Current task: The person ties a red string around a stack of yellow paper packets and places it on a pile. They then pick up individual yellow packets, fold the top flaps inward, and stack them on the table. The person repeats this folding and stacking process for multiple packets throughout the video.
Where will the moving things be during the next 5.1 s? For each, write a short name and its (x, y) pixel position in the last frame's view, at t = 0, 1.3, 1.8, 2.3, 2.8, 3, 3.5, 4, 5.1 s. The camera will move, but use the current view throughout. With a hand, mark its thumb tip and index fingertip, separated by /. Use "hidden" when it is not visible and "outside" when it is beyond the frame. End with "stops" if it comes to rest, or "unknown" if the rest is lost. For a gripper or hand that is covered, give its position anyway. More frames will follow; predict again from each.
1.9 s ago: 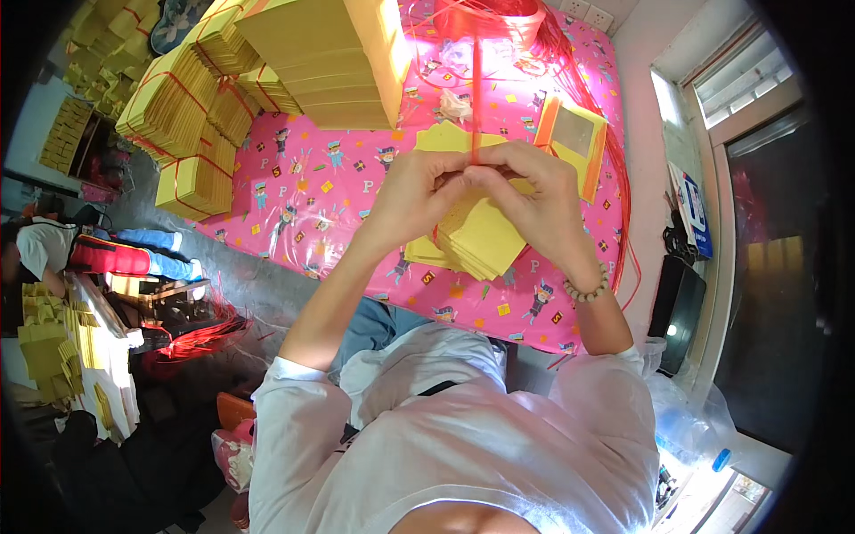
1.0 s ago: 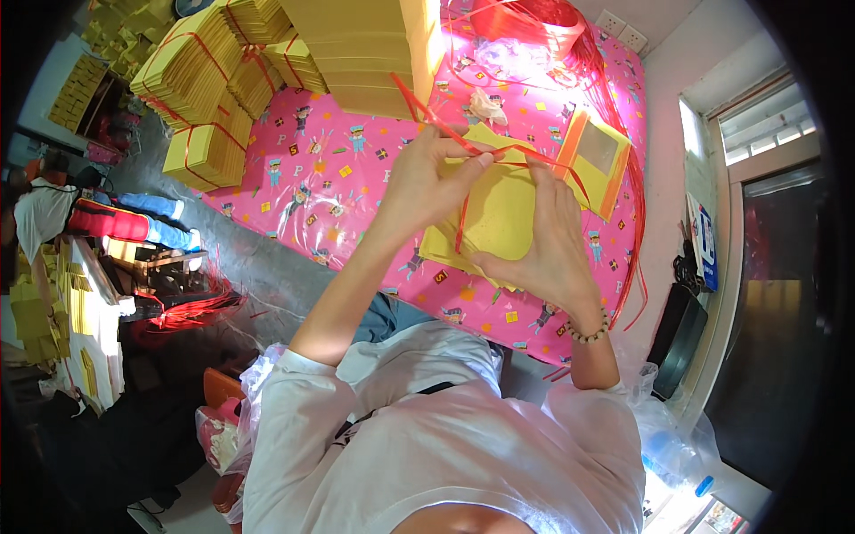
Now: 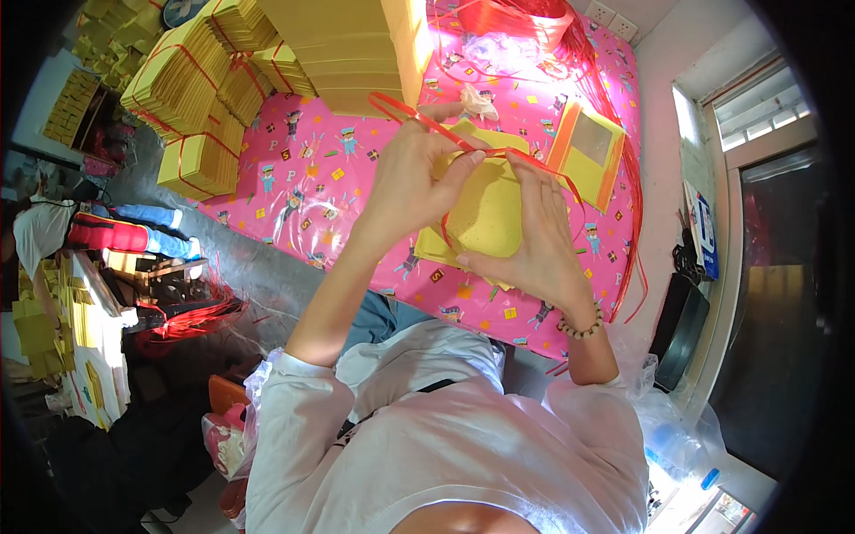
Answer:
stack of yellow paper packets: (486, 211) (496, 207) (489, 203) (486, 205) (475, 202) (469, 201) (465, 206) (479, 191) (487, 213)
red plastic string: (486, 152) (497, 184) (488, 184) (477, 191) (472, 189) (467, 190) (461, 197) (481, 184) (507, 169)
left hand: (475, 152)/(477, 142) (465, 218)/(475, 212) (451, 216)/(461, 214) (440, 186)/(445, 195) (415, 125)/(429, 136) (399, 121)/(411, 128) (424, 160)/(428, 158) (398, 114)/(415, 117) (492, 171)/(498, 162)
right hand: (470, 255)/(513, 158) (532, 146)/(525, 153) (527, 146)/(520, 155) (586, 191)/(579, 189) (542, 259)/(533, 261) (537, 248)/(529, 248) (524, 248)/(519, 249) (581, 214)/(578, 203) (548, 192)/(546, 177)

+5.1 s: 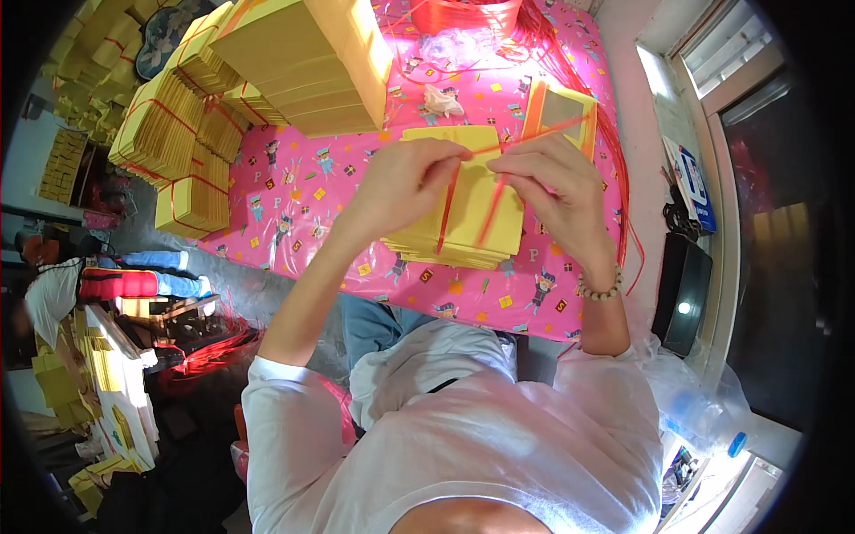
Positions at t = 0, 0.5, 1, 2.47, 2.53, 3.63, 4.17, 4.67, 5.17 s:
red plastic string: (465, 160) (512, 182) (524, 193) (513, 210) (513, 210) (467, 196) (463, 195) stops
left hand: (453, 166)/(460, 155) (523, 188)/(520, 195) (502, 211)/(525, 196) (499, 207)/(505, 206) (499, 207)/(504, 205) (486, 235)/(485, 220) stops
right hand: (507, 174)/(501, 159) (531, 173)/(535, 167) (538, 194)/(524, 188) (528, 214)/(535, 226) (528, 212)/(535, 224) (420, 183)/(406, 172) (425, 183)/(411, 172) (417, 183)/(406, 171) (412, 182)/(403, 170)

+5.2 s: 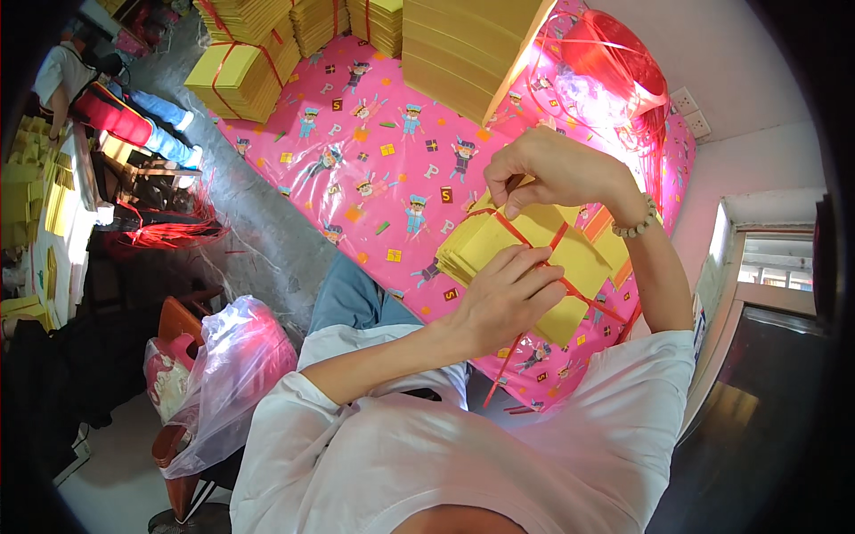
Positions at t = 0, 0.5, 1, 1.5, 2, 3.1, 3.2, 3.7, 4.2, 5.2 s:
stack of yellow paper packets: (526, 262) (534, 267) (534, 266) (532, 268) (527, 264) (531, 264) (533, 263) (537, 263) (543, 272) (544, 268)
red plastic string: (548, 254) (542, 257) (543, 258) (542, 260) (538, 255) (554, 272) (555, 271) (561, 273) (556, 269) (570, 293)
left hand: (544, 304)/(556, 289) (510, 278)/(485, 230) (495, 275)/(469, 222) (492, 276)/(468, 224) (486, 269)/(467, 220) (531, 269)/(554, 263) (531, 265)/(554, 261) (534, 263)/(556, 262) (541, 262)/(554, 251) (588, 289)/(593, 283)
right hand: (511, 213)/(510, 197) (510, 212)/(512, 197) (511, 210)/(512, 198) (509, 212)/(512, 198) (502, 208)/(505, 195) (491, 200)/(490, 190) (501, 188)/(500, 175) (610, 317)/(611, 315) (588, 295)/(578, 294) (572, 296)/(560, 299)

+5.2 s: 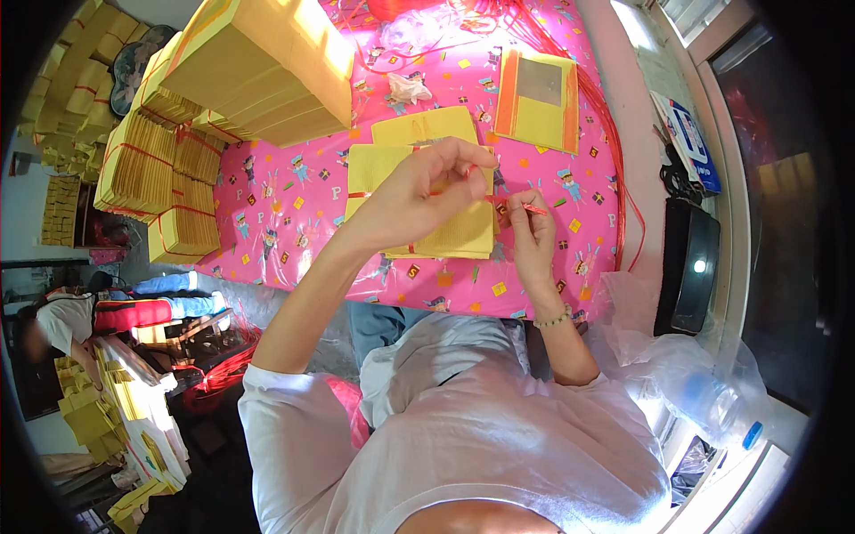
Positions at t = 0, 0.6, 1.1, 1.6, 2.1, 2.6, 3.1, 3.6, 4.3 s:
red plastic string: (492, 198) (491, 198) (485, 190) (492, 182) (482, 200) (480, 222) (475, 190) (466, 191) (414, 192)
left hand: (477, 184)/(484, 173) (471, 176)/(481, 179) (473, 164)/(478, 175) (488, 188)/(475, 194) (475, 194)/(482, 194) (467, 209)/(482, 200) (470, 189)/(475, 177) (449, 197)/(438, 190) (345, 221)/(327, 181)
right hand: (513, 197)/(506, 208) (507, 198)/(502, 210) (522, 193)/(525, 197) (501, 166)/(510, 159) (503, 223)/(507, 218) (602, 195)/(607, 175) (488, 181)/(477, 175) (500, 185)/(505, 180) (474, 256)/(499, 183)

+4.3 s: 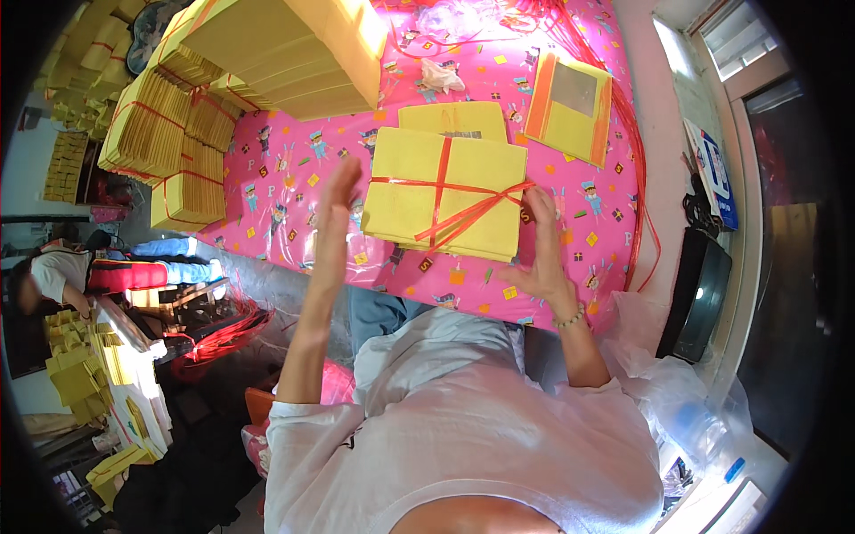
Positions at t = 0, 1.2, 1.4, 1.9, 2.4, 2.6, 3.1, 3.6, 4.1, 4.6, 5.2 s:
left hand: (366, 204)/(350, 161) (395, 146)/(377, 128) (394, 157)/(372, 128) (405, 157)/(373, 133) (400, 145)/(401, 144) (405, 144)/(404, 140) (366, 146)/(378, 136) (390, 161)/(381, 146) (363, 160)/(371, 171) (377, 150)/(368, 166) (369, 147)/(374, 158)
right hand: (493, 257)/(529, 187) (482, 148)/(502, 107) (482, 163)/(502, 111) (480, 158)/(501, 118) (493, 130)/(480, 126) (497, 131)/(482, 130) (502, 136)/(487, 129) (498, 144)/(490, 130) (514, 134)/(501, 124) (495, 130)/(479, 131) (513, 128)/(491, 124)

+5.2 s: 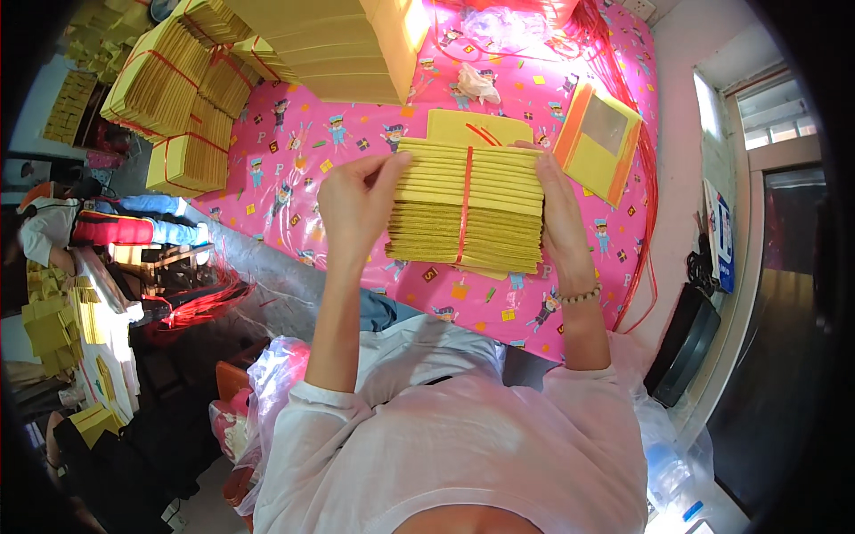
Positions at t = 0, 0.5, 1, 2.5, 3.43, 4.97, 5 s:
stack of yellow paper packets: (468, 207) (469, 212) (478, 159) (470, 203) stops
red plastic string: (465, 207) (468, 212) (478, 149) (469, 203) stops
left hand: (398, 148)/(397, 158) (353, 157)/(404, 149) (374, 149)/(394, 128) (425, 183)/(398, 144) (433, 162)/(400, 126) (420, 132)/(436, 141) (420, 132)/(435, 140)
right hand: (545, 156)/(522, 147) (533, 211)/(544, 177) (543, 193)/(560, 150) (527, 191)/(542, 152) (522, 184)/(541, 146) (518, 185)/(539, 163) (518, 185)/(538, 163)

